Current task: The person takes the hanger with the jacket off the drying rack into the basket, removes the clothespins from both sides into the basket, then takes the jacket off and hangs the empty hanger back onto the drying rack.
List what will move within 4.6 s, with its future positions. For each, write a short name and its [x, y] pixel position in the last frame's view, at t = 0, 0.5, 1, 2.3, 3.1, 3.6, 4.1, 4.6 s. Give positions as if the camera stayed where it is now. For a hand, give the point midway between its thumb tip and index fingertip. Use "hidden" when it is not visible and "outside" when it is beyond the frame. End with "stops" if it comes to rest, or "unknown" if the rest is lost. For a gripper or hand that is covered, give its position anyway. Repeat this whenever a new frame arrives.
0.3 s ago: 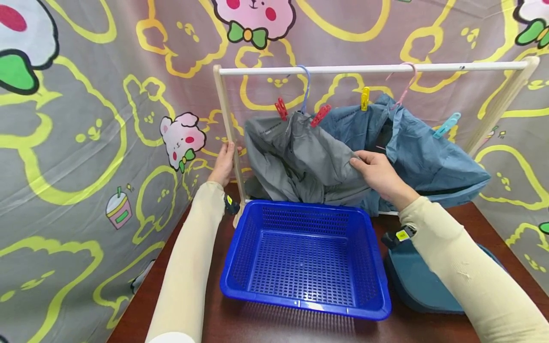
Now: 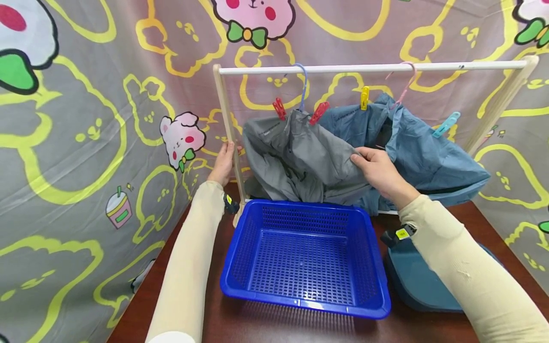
gray jacket: [305, 162] [304, 160] [306, 156] [325, 149] [318, 188] [319, 198] [321, 201] [323, 203]
blue wire hanger: [301, 109] [301, 106] [305, 98] [327, 91] [320, 150] [322, 166] [322, 173] [324, 176]
red clothespin: [319, 113] [319, 112] [323, 104] [350, 93] [344, 149] [345, 166] [345, 173] [345, 175]
red clothespin: [280, 109] [279, 108] [282, 100] [298, 90] [291, 156] [295, 174] [297, 181] [298, 183]
left hand: [233, 142] [233, 142] [234, 142] [234, 142] [234, 142] [233, 146] [256, 173] [278, 203]
right hand: [350, 155] [351, 152] [356, 147] [389, 139] [391, 184] [391, 198] [392, 203] [392, 204]

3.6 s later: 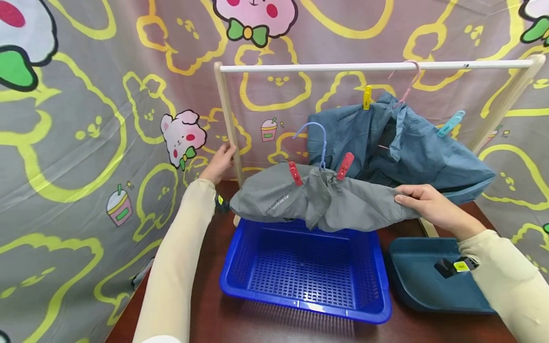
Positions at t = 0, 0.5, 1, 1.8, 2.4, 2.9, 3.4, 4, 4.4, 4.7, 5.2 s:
blue wire hanger: [323, 166] [323, 173] [324, 176] [327, 182] [324, 176] [324, 178] [325, 178] [321, 178] stops
red clothespin: [345, 166] [345, 173] [346, 175] [349, 178] [345, 171] [345, 175] [347, 176] [361, 176] [383, 191] [404, 210] [428, 237]
red clothespin: [295, 173] [297, 180] [298, 182] [300, 189] [299, 184] [299, 188] [299, 187] [296, 186] [293, 186] stops
left hand: [233, 145] [256, 173] [278, 202] [277, 210] [279, 208] [279, 210] [280, 210] [277, 210] [275, 209] stops
right hand: [392, 198] [393, 204] [392, 205] [390, 199] [362, 175] [348, 163] [347, 165] [361, 166] [381, 181] [401, 199] [420, 223]

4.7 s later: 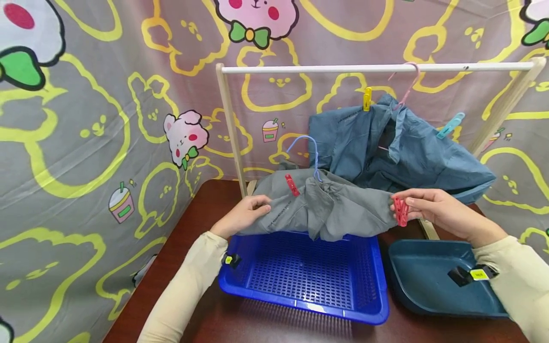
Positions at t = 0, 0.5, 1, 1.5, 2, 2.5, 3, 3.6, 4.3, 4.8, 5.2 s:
blue wire hanger: [317, 176] [317, 176] [315, 176] [316, 174] [317, 173] [318, 174] [319, 175] [318, 174] [326, 176] [327, 171] [333, 159]
red clothespin: [401, 211] [425, 238] [425, 252] [422, 264] [416, 272] [412, 274] [403, 275] stops
red clothespin: [292, 185] [292, 184] [291, 184] [290, 181] [290, 181] [292, 181] [292, 181] [292, 182] [299, 183] [301, 182] [304, 184]
right hand: [399, 200] [419, 225] [421, 241] [415, 255] [411, 265] [408, 266] [412, 266] [410, 246] [365, 201] [330, 183] [313, 180]

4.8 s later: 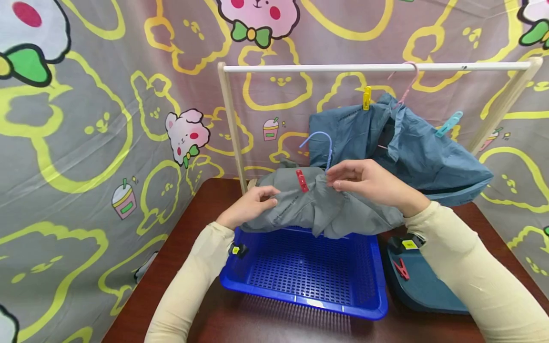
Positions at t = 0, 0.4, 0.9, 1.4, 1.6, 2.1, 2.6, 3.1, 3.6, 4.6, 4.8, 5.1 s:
blue wire hanger: [328, 170] [333, 157] [337, 158] [339, 156] [339, 156] [339, 156] [329, 159] [322, 172] [320, 170] [312, 165] stops
red clothespin: [302, 180] [305, 182] [307, 184] [308, 184] [308, 184] [308, 182] [327, 181] [363, 194] [394, 222] [427, 259] [430, 263] [431, 267]
left hand: [280, 199] [282, 200] [284, 200] [284, 200] [285, 200] [285, 200] [279, 198] [276, 198] [274, 197] [268, 194] stops
right hand: [331, 181] [314, 178] [304, 176] [304, 179] [304, 179] [305, 176] [326, 172] [363, 185] [391, 212] [424, 251] [427, 256] [426, 260]

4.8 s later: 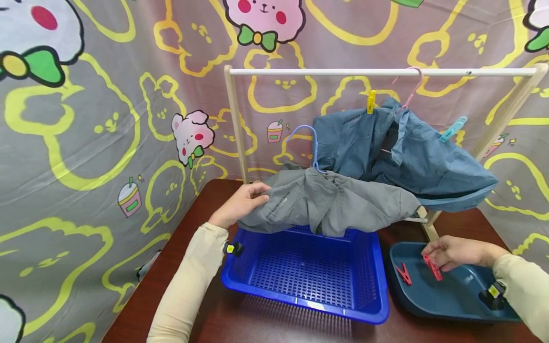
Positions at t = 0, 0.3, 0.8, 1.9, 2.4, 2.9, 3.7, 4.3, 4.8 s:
blue wire hanger: [316, 168] [316, 168] [316, 168] [316, 168] [317, 169] [319, 170] [304, 170] [294, 170] [295, 170]
red clothespin: [433, 268] [434, 272] [434, 279] [428, 281] stops
left hand: [271, 195] [271, 196] [270, 196] [271, 195] [272, 195] [272, 195] [290, 184] [280, 183] [281, 184]
right hand: [430, 260] [430, 265] [427, 271] [428, 243] [390, 205] [361, 187] [346, 190] [367, 183] [373, 179]

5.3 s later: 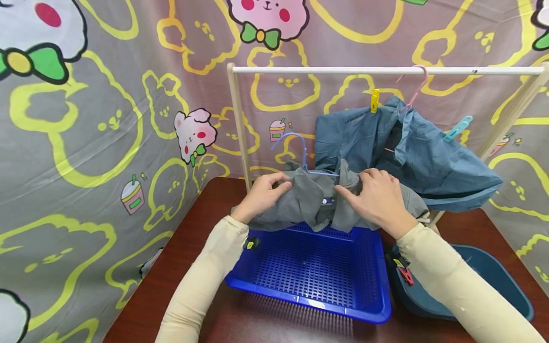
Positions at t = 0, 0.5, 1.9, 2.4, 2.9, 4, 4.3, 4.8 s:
gray jacket: [323, 202] [322, 202] [325, 196] [325, 195] [323, 195] [320, 205] [321, 207] [328, 213]
blue wire hanger: [306, 171] [302, 170] [294, 169] [291, 166] [288, 164] [294, 162] [301, 165] [308, 177]
left hand: [292, 183] [287, 182] [280, 182] [277, 179] [275, 177] [282, 175] [287, 178] [294, 185]
right hand: [350, 184] [363, 179] [387, 182] [389, 178] [393, 181] [362, 240] [358, 252] [360, 233]

